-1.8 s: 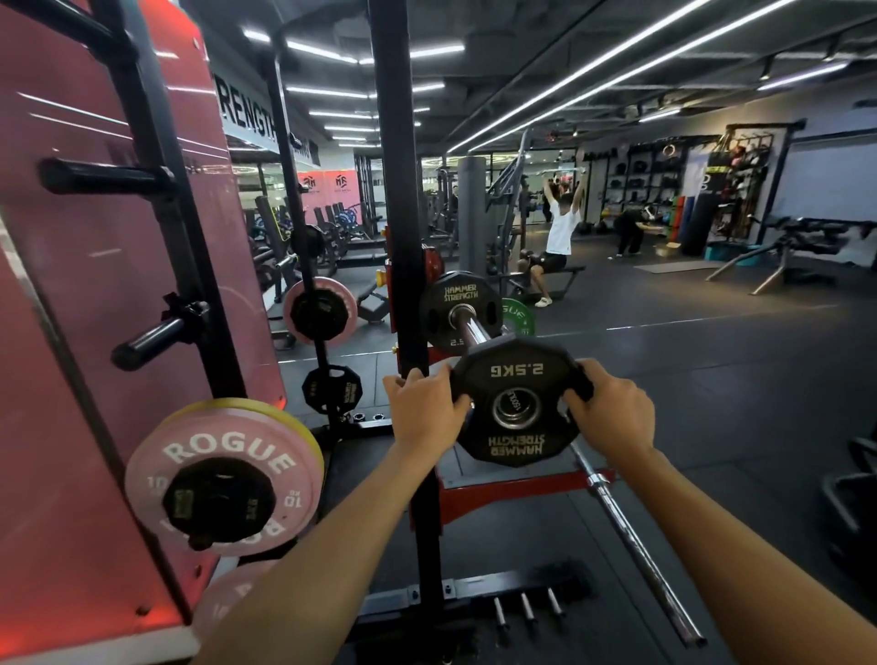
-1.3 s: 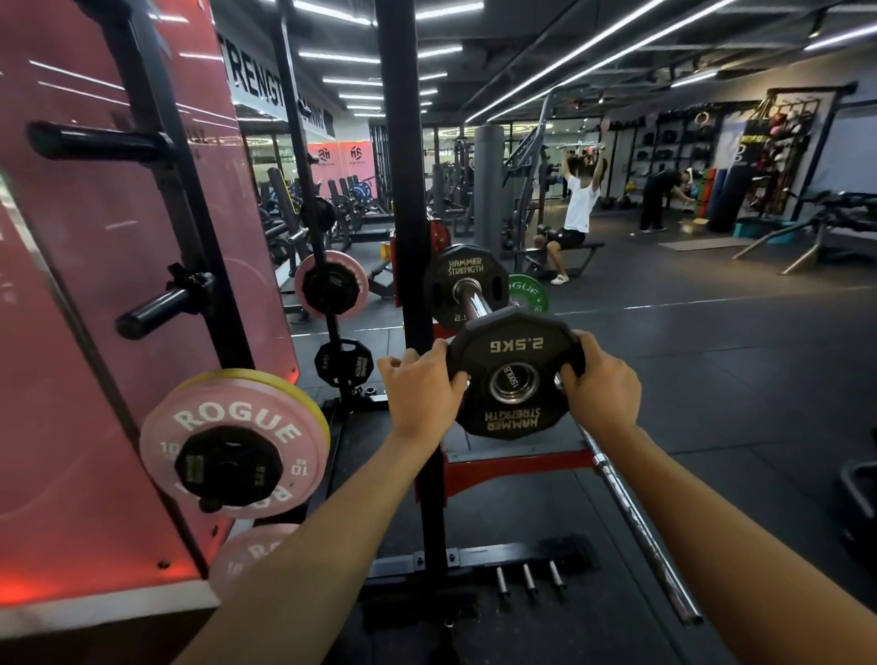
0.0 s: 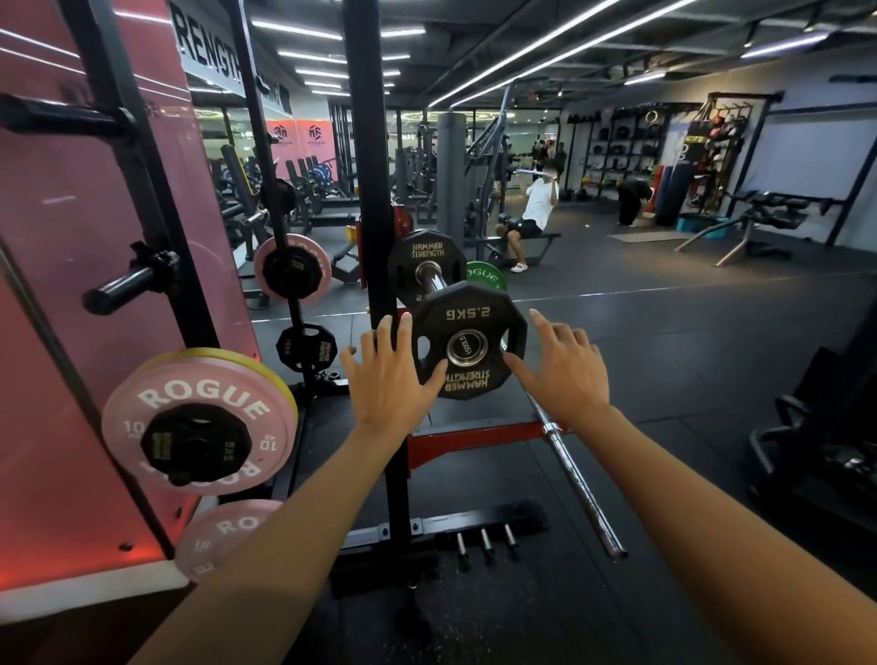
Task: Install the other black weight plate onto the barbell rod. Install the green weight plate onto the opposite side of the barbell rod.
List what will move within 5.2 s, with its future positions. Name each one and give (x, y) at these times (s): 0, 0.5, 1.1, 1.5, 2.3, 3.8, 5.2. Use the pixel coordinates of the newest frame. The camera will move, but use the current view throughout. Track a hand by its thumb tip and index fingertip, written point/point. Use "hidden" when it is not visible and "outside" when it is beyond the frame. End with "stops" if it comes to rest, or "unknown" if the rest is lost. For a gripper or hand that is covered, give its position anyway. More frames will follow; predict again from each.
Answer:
black 2.5 kg weight plate: (467, 343) (461, 327) (441, 290) (432, 270) stops
left hand: (441, 357)/(399, 316) (442, 319)/(404, 287) (426, 281)/(397, 258) (418, 263)/(394, 238) (424, 286)/(396, 267) outside (695, 333)/(660, 300)
right hand: (509, 352)/(538, 309) (489, 318)/(509, 283) (463, 284)/(482, 258) (450, 265)/(469, 241) (477, 278)/(492, 256) outside (722, 341)/(756, 312)

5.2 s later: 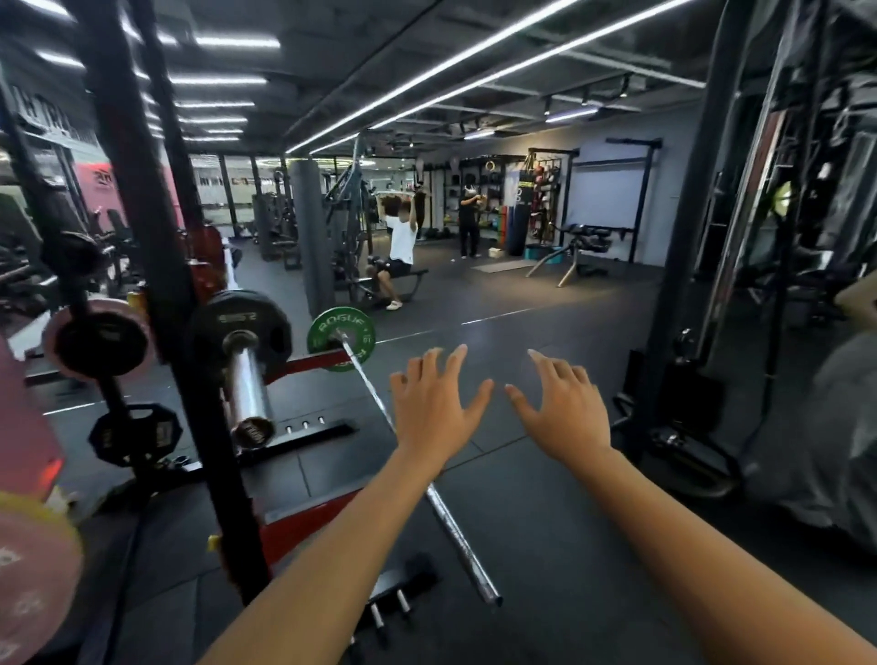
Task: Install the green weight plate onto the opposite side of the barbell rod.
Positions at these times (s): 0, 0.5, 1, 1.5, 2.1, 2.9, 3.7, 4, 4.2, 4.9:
left hand: (489, 379)/(459, 347) (489, 341)/(463, 322) (452, 297)/(429, 287) (453, 280)/(431, 273) (428, 258)/(412, 253) (403, 244)/(389, 242) (371, 238)/(360, 235) (360, 236)/(350, 234) (348, 235)/(338, 233) (309, 230)/(300, 229)
right hand: (514, 383)/(540, 349) (503, 343)/(515, 319) (462, 297)/(466, 279) (455, 276)/(452, 266) (440, 259)/(438, 250) (409, 240)/(406, 233) (375, 235)/(371, 231) (364, 236)/(359, 232) (352, 235)/(348, 231) (311, 230)/(305, 227)

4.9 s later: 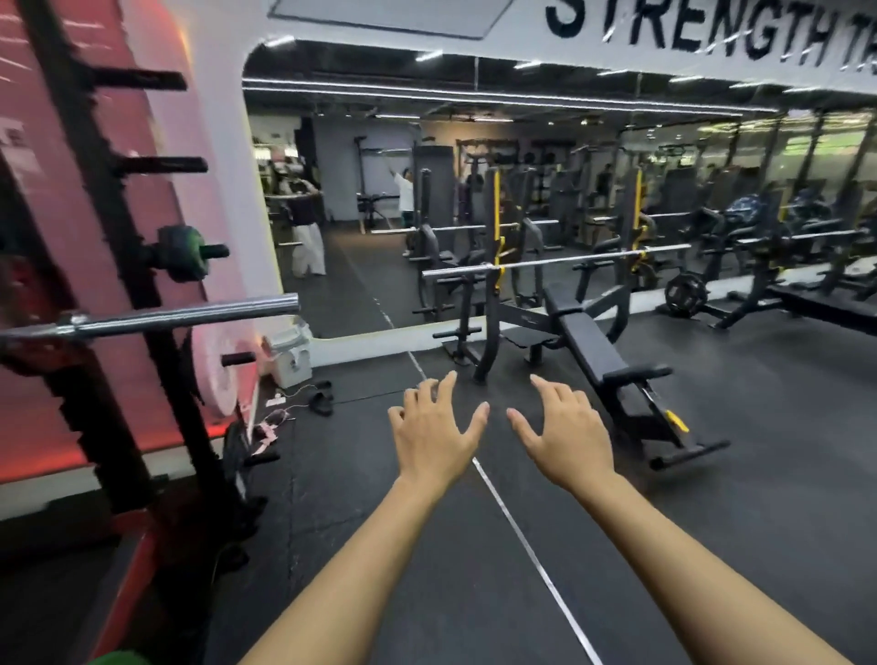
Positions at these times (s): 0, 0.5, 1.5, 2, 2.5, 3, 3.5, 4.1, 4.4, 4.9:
small green Rogue weight plate: (195, 254) (195, 254) (195, 254) (195, 254) (195, 254) (195, 253) (195, 255) (198, 258) (207, 257) (242, 252)
left hand: (483, 405)/(450, 374) (440, 336)/(410, 323) (348, 269)/(325, 268) (290, 256)/(267, 252) (242, 251)/(219, 250) (217, 250)/(193, 249) (207, 255)/(191, 250) (206, 256)/(200, 263) (212, 254)/(209, 263) (244, 249)/(243, 257)
right hand: (512, 410)/(537, 376) (462, 337)/(471, 315) (359, 268)/(359, 258) (298, 256)/(296, 247) (249, 246)/(241, 237) (210, 245)/(200, 236) (208, 240)/(201, 235) (212, 241)/(206, 240) (220, 241)/(216, 239) (254, 238)/(252, 238)

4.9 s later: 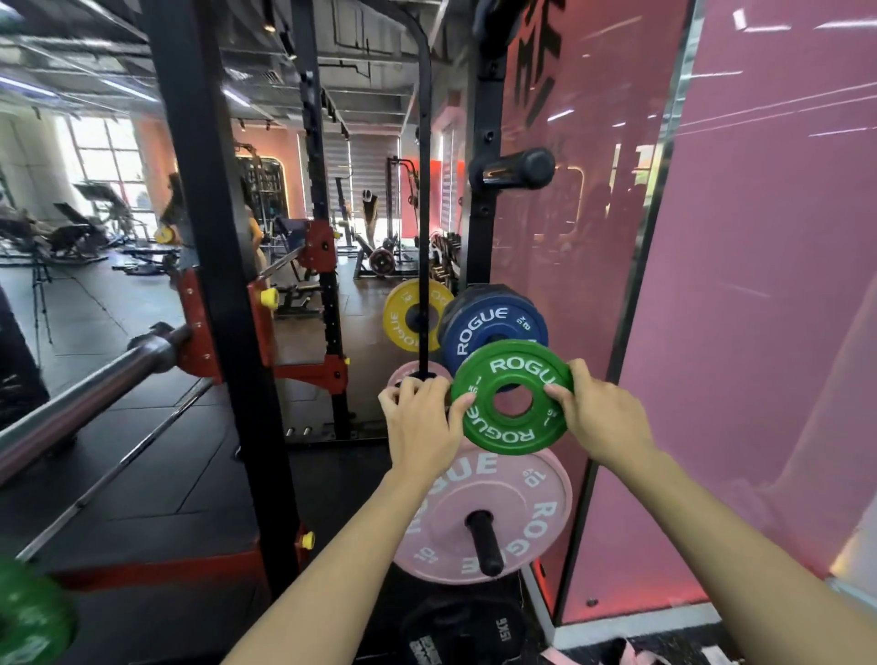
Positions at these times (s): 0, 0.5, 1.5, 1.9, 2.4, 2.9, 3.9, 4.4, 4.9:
small green Rogue weight plate: (511, 398) (285, 471) outside outside outside outside (152, 352) stops
left hand: (463, 394)/(445, 407) (198, 480)/(177, 489) outside outside outside outside (116, 348)/(101, 329) (61, 371)/(53, 345) outside
right hand: (547, 385)/(569, 383) (324, 454)/(358, 433) outside outside outside/(20, 462) outside/(71, 422) (161, 340)/(202, 327) (132, 364)/(174, 343) outside/(29, 445)

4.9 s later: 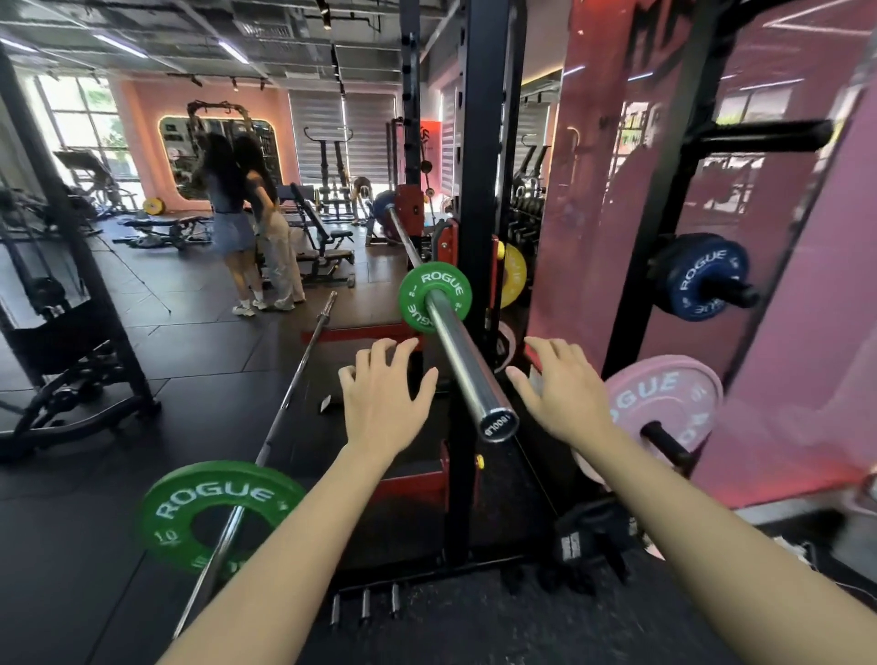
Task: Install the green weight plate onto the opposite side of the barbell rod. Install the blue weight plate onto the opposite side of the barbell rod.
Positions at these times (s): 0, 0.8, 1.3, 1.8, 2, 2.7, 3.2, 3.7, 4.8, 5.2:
blue Rogue weight plate: (708, 280) (708, 280) (708, 280) (708, 280) (708, 280) (697, 284) (711, 286) (711, 292) (760, 361) (642, 423)
left hand: (427, 369)/(409, 344) (783, 451)/(737, 405) outside/(852, 390) (758, 312)/(731, 292) (743, 301)/(720, 282) (700, 277)/(677, 256) (719, 279)/(696, 258) (713, 291)/(681, 283) (779, 366)/(734, 357) (666, 439)/(613, 431)
right hand: (515, 369)/(533, 343) outside outside (835, 316)/(852, 297) (807, 301)/(822, 284) (744, 262)/(743, 251) (764, 261)/(760, 257) (766, 267)/(765, 261) (839, 334)/(830, 320) (718, 385)/(699, 361)

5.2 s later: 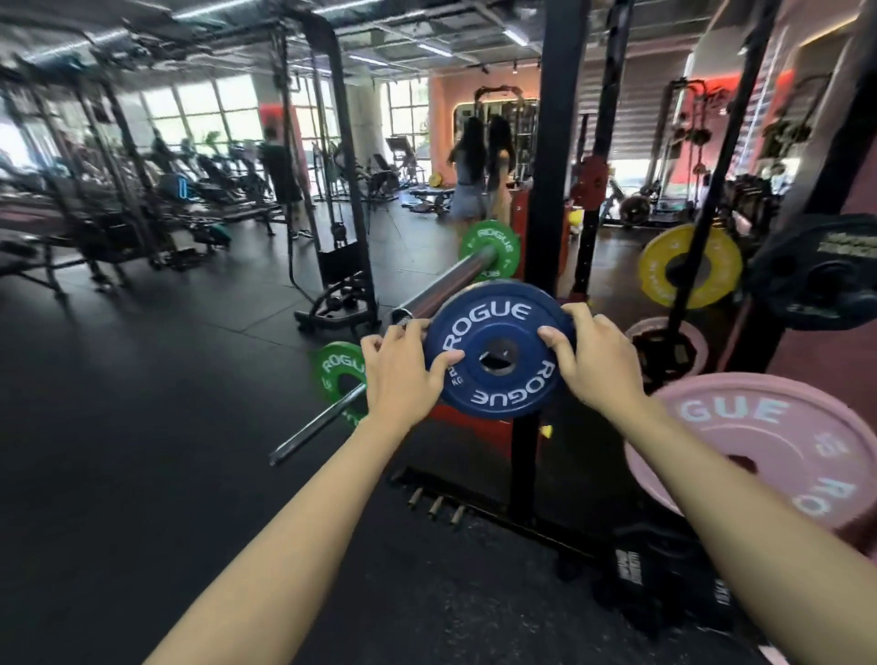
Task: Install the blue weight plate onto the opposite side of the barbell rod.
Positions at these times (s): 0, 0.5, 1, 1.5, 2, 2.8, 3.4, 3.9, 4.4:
blue Rogue weight plate: (499, 351) (398, 322) (407, 318) (410, 312) (412, 313) (463, 272) (485, 254) stops
left hand: (458, 344)/(427, 328) (360, 315)/(341, 302) (376, 307)/(361, 293) (378, 301)/(366, 280) (384, 299)/(362, 270) (439, 262)/(424, 248) (466, 244)/(447, 232) (465, 247)/(449, 230) (438, 253)/(427, 236)
right hand: (545, 327)/(565, 312) (430, 300)/(453, 291) (429, 302)/(457, 295) (434, 301)/(463, 297) (428, 304)/(475, 284) (476, 266)/(514, 251) (497, 247)/(531, 237) (492, 250)/(525, 240) (469, 260)/(497, 250)

